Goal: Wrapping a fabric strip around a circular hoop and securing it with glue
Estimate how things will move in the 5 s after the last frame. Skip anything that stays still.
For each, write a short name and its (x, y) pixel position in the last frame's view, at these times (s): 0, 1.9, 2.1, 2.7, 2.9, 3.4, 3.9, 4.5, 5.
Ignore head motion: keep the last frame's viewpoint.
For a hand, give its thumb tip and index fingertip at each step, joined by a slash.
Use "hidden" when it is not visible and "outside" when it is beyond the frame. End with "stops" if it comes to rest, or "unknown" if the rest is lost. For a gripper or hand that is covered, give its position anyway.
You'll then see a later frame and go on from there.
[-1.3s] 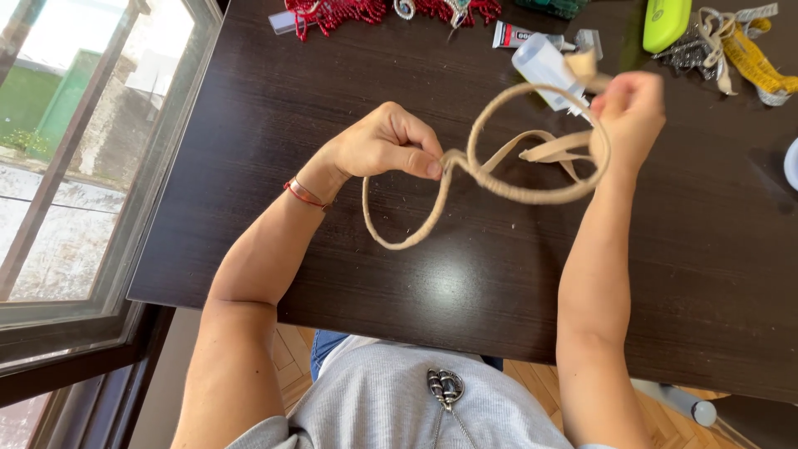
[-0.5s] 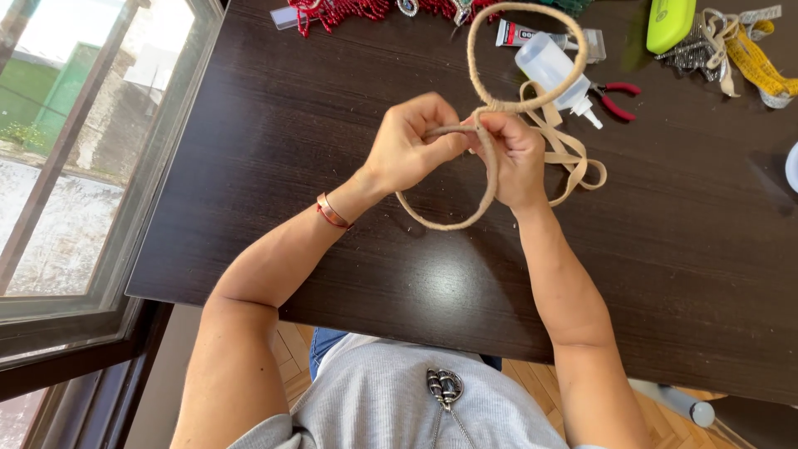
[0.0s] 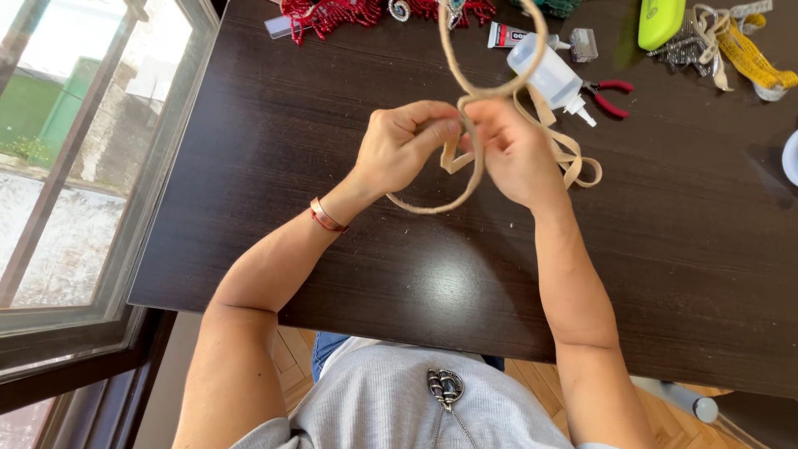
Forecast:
fabric-wrapped double hoop: (466, 102) (428, 140) (428, 121) (432, 122) (442, 130) (457, 206) (467, 130) (469, 116) (468, 117)
beige fabric strip: (557, 143) (594, 135) (535, 174) (564, 146) (610, 136) (544, 180) (579, 160) (571, 165) (573, 163)
left hand: (452, 121)/(457, 115) (427, 146)/(411, 150) (427, 127)/(403, 136) (431, 130)/(408, 138) (439, 139)/(417, 145) (450, 210)/(440, 212) (464, 147)/(434, 151) (464, 132)/(444, 143) (462, 141)/(467, 136)
right hand: (469, 127)/(475, 116) (753, 102)/(769, 105) (605, 102)/(614, 81) (623, 111)/(652, 77) (498, 125)/(510, 94) (508, 114)/(515, 115) (470, 140)/(477, 95) (460, 135)/(463, 138) (456, 138)/(464, 144)

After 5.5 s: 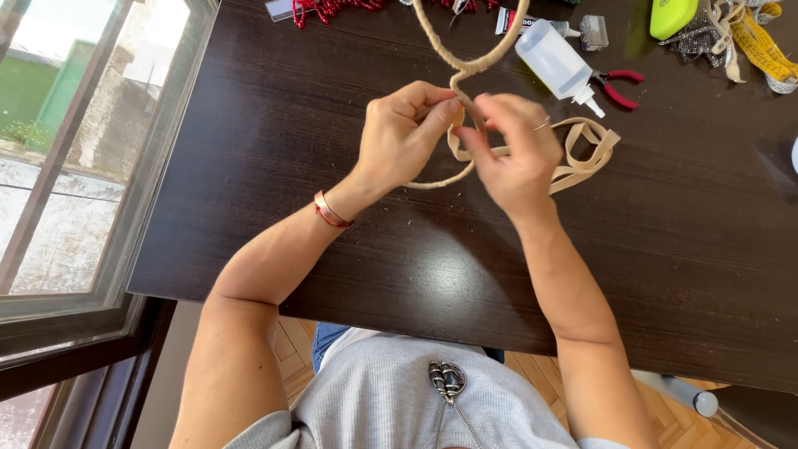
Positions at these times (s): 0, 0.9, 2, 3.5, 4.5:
fabric-wrapped double hoop: (455, 82) (446, 88) (464, 95) (455, 94) (371, 29)
beige fabric strip: (580, 152) (575, 159) (580, 151) (590, 137) (491, 162)
left hand: (456, 104)/(458, 102) (441, 107)/(447, 100) (458, 117)/(467, 111) (455, 116)/(463, 105) (387, 49)/(394, 44)
right hand: (464, 118)/(482, 101) (428, 148)/(444, 120) (480, 105)/(483, 111) (477, 127)/(484, 131) (626, 162)/(640, 154)

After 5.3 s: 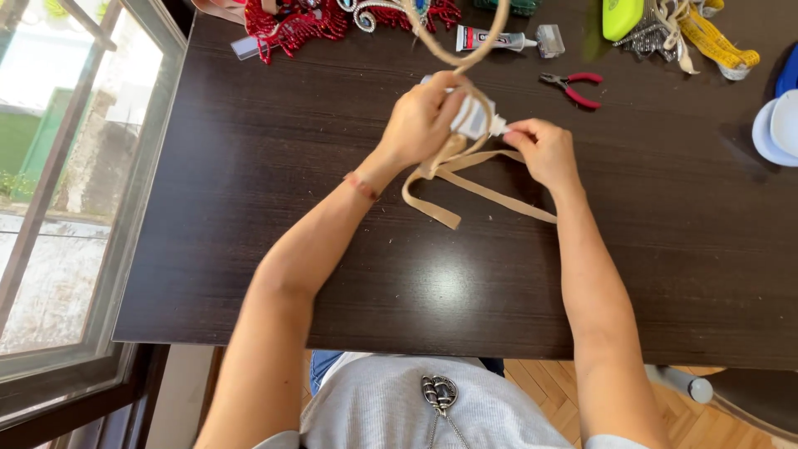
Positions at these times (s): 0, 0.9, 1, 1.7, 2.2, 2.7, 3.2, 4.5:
fabric-wrapped double hoop: (458, 72) (452, 59) (451, 58) (430, 84) (449, 115) (453, 125) stops
clear silicone glue bottle: (469, 115) (467, 120) (467, 120) (461, 100) (642, 62) (582, 78) (584, 97) (589, 85)
small white glue cap: (511, 131) hidden hidden (540, 80) stops
left hand: (460, 91)/(467, 93) (459, 70)/(465, 81) (458, 73)/(464, 82) (435, 110)/(440, 99) (451, 137)/(457, 127) (454, 145)/(463, 139) (455, 145)/(462, 139) (457, 150)/(456, 150)
right hand: (506, 135)/(508, 130) (538, 129)/(552, 100) (537, 123)/(550, 98) (429, 112)/(450, 82) (725, 80)/(669, 7) (718, 89)/(586, 33) (712, 122)/(583, 62) (706, 86)/(590, 51)

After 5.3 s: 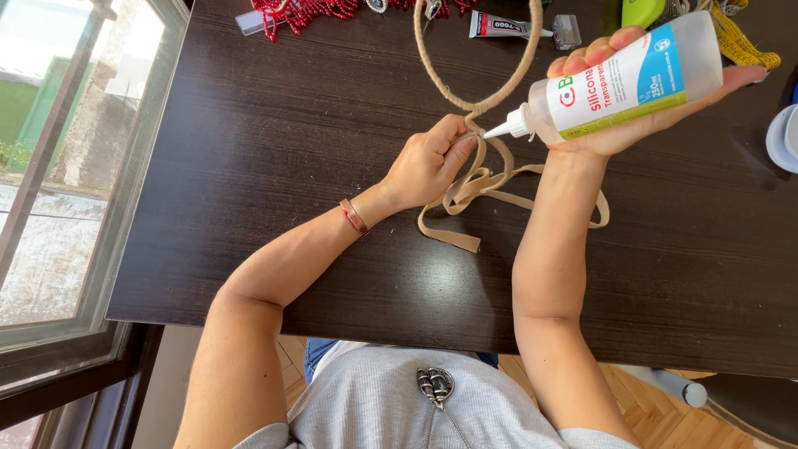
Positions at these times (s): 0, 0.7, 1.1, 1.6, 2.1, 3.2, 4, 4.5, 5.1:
fabric-wrapped double hoop: (469, 118) (466, 115) (460, 105) (476, 75) (514, 57) (509, 46) (469, 49) stops
beige fabric strip: (480, 191) (482, 191) (493, 192) (488, 180) (502, 172) (518, 170) stops
clear silicone glue bottle: (620, 82) (646, 77) (588, 77) (516, 94) (528, 94) stops
small white glue cap: (563, 75) (563, 75) (563, 75) (563, 75) hidden (577, 117) (569, 116) (559, 115) (570, 109)
left hand: (470, 141)/(466, 145) (469, 138)/(467, 138) (463, 125)/(460, 129) (478, 101)/(476, 108) (518, 76)/(515, 90) (516, 63)/(514, 75) (479, 61)/(475, 79) (479, 58)/(474, 75) (479, 68)/(476, 81)
right hand: (745, 89)/(619, 46) (784, 92)/(645, 48) (535, 104)/(555, 48) (473, 119)/(484, 63) (548, 83)/(554, 80) (578, 117)/(577, 111) (570, 114)/(573, 110) (560, 115)/(562, 111) (582, 104)/(577, 102)

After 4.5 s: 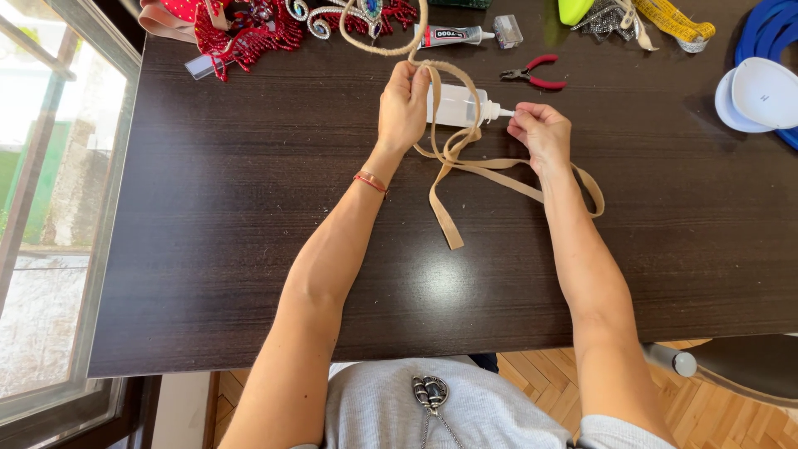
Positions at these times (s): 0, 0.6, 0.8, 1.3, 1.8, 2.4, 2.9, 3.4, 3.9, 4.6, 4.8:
fabric-wrapped double hoop: (411, 57) (412, 61) (416, 82) (417, 98) (429, 113) (427, 112) (469, 166) (471, 173) (459, 159) (449, 143) (437, 129)
beige fabric strip: (480, 167) (477, 168) (466, 175) (452, 168) (460, 194) (466, 188) (482, 200) (481, 200) (486, 195) (477, 198) (467, 196)
left hand: (424, 70)/(423, 87) (423, 81)/(422, 94) (426, 102)/(425, 99) (423, 122)/(420, 116) (432, 134)/(429, 129) (430, 134)/(427, 129) (461, 185)/(457, 180) (462, 189)/(454, 188) (455, 179)/(447, 176) (447, 163)/(437, 161) (437, 151)/(431, 151)
right hand: (515, 111)/(517, 108) (529, 99)/(525, 98) (453, 135)/(478, 115) (448, 125)/(454, 116) (481, 82)/(474, 93) (574, 51)/(581, 73) (525, 47)/(548, 38) (615, 29)/(591, 49) (621, 80)/(608, 95) (610, 50)/(600, 75) (474, 134)/(499, 110)

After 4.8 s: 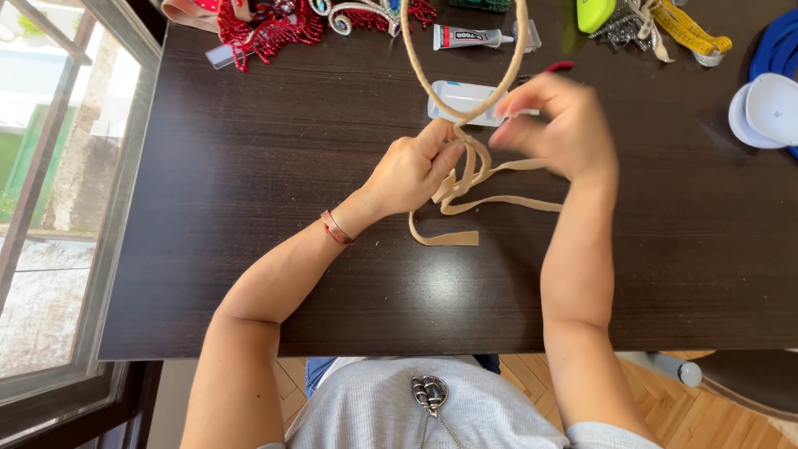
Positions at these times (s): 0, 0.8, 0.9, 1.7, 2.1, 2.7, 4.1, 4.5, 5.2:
fabric-wrapped double hoop: (458, 127) (446, 115) (447, 119) (448, 120) (446, 125) (440, 123) (421, 106) stops
beige fabric strip: (484, 196) (489, 176) (486, 177) (489, 174) (483, 181) (469, 191) (460, 194) (460, 193) (466, 188)
left hand: (457, 149)/(450, 149) (446, 137)/(443, 133) (448, 139)/(445, 135) (450, 138)/(448, 136) (443, 146)/(436, 146) (435, 141)/(437, 117) (428, 120)/(430, 120) (423, 112)/(427, 113) (425, 116)/(423, 125)
right hand: (495, 134)/(521, 111) (470, 105)/(472, 108) (467, 106)/(468, 112) (470, 106)/(475, 109) (451, 123)/(460, 137) (444, 127)/(445, 140) (458, 122)/(462, 116) (438, 123)/(426, 143) (438, 133)/(429, 157)

